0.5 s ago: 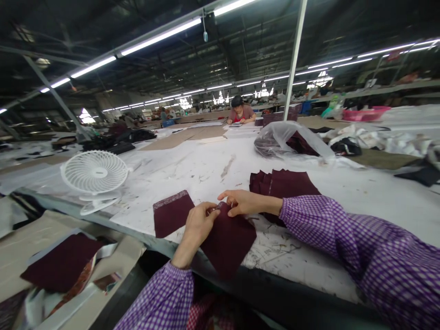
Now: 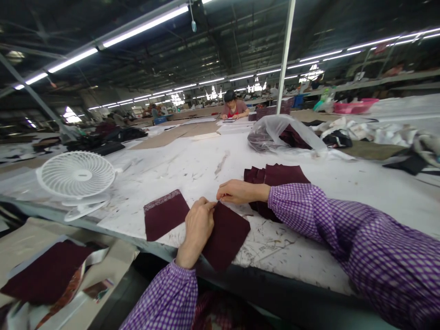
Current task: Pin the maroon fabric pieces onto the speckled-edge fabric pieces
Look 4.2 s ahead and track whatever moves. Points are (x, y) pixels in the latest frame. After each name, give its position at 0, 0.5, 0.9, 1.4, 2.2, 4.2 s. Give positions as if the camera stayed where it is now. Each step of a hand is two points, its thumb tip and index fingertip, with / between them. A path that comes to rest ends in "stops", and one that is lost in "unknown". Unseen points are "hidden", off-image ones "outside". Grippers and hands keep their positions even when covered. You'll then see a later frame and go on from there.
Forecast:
maroon fabric piece with speckled edge: (224, 235) (224, 236) (225, 235) (226, 236) (222, 239) (289, 167)
maroon fabric piece with speckled edge: (166, 214) (166, 214) (166, 214) (166, 214) (166, 214) (172, 222)
left hand: (212, 207)/(217, 205) (213, 208)/(219, 208) (212, 209)/(218, 207) (212, 210)/(218, 209) (195, 227)/(201, 225) (160, 200)/(150, 196)
right hand: (223, 200)/(219, 202) (223, 201)/(222, 203) (226, 200)/(214, 203) (227, 203)/(217, 207) (223, 215)/(202, 219) (283, 144)/(284, 145)

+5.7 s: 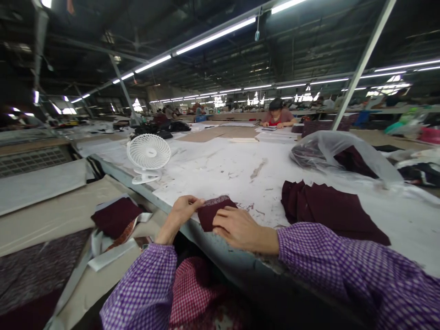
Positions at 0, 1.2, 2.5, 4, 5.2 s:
maroon fabric piece with speckled edge: (214, 211) (220, 211) (223, 210) (234, 204) (255, 236)
left hand: (204, 200)/(201, 206) (210, 225)/(215, 223) (228, 227)/(224, 220) (216, 203)/(225, 206) (246, 209)/(247, 207)
right hand: (216, 229)/(219, 230) (224, 208)/(230, 215) (223, 200)/(229, 210) (242, 220)/(237, 225) (263, 217)/(253, 201)

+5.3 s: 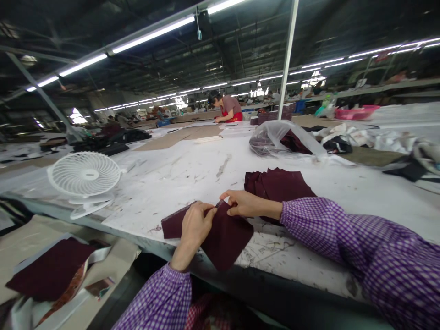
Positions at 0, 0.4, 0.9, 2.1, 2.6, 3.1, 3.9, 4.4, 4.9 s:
maroon fabric piece with speckled edge: (225, 235) (228, 232) (228, 232) (227, 233) (227, 233) (227, 235) (283, 192) hidden hidden
maroon fabric piece with speckled edge: (175, 223) (175, 223) (175, 223) (175, 223) (175, 223) (175, 223) (203, 225) (204, 234) (209, 234)
left hand: (213, 209)/(215, 209) (214, 210)/(219, 206) (214, 209)/(220, 207) (200, 222)/(206, 223) (199, 225)/(203, 225) (186, 220)/(190, 222) (214, 242)/(217, 243) (203, 265)/(208, 268) (210, 214)/(202, 215)
right hand: (230, 213)/(220, 200) (229, 197)/(225, 197) (226, 200)/(224, 202) (235, 207)/(220, 211) (226, 211)/(207, 219) (216, 217)/(196, 224) (273, 165)/(267, 156) (221, 231)/(216, 230) (231, 256)/(219, 241)

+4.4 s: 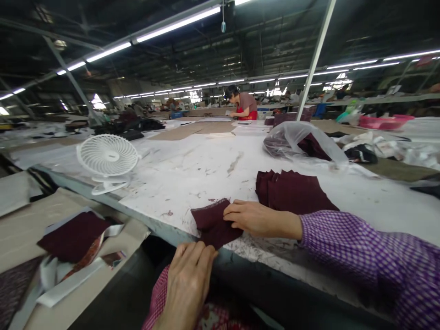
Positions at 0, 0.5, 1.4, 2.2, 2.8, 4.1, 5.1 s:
left hand: (212, 253)/(216, 257) (220, 207)/(212, 207) (215, 207)/(211, 207) (211, 208)/(222, 201) (211, 208)/(222, 203) (209, 208)/(216, 206) (185, 211)/(190, 208)
right hand: (230, 225)/(225, 223) (239, 249)/(228, 233) (219, 252)/(213, 229) (233, 197)/(228, 198) (229, 198)/(228, 200) (232, 206)/(223, 209) (219, 204)/(204, 212)

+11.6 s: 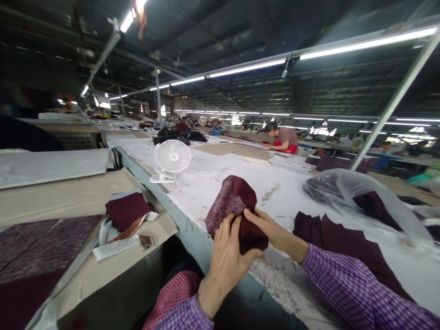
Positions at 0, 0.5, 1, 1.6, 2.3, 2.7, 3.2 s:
long maroon fabric piece with speckled middle: (234, 209) (240, 220) (241, 213) (237, 208) (228, 209) (229, 210) (229, 214)
left hand: (256, 247)/(242, 218) (230, 255)/(246, 241) (232, 257)/(249, 240) (233, 241)/(246, 233) (213, 197)/(208, 191) (217, 193)/(219, 195) (216, 193)/(215, 197)
right hand: (244, 210)/(237, 205) (261, 190)/(268, 199) (258, 177)/(254, 175) (237, 163)/(237, 157) (234, 162)/(223, 152) (234, 169)/(215, 168) (232, 179)/(234, 182)

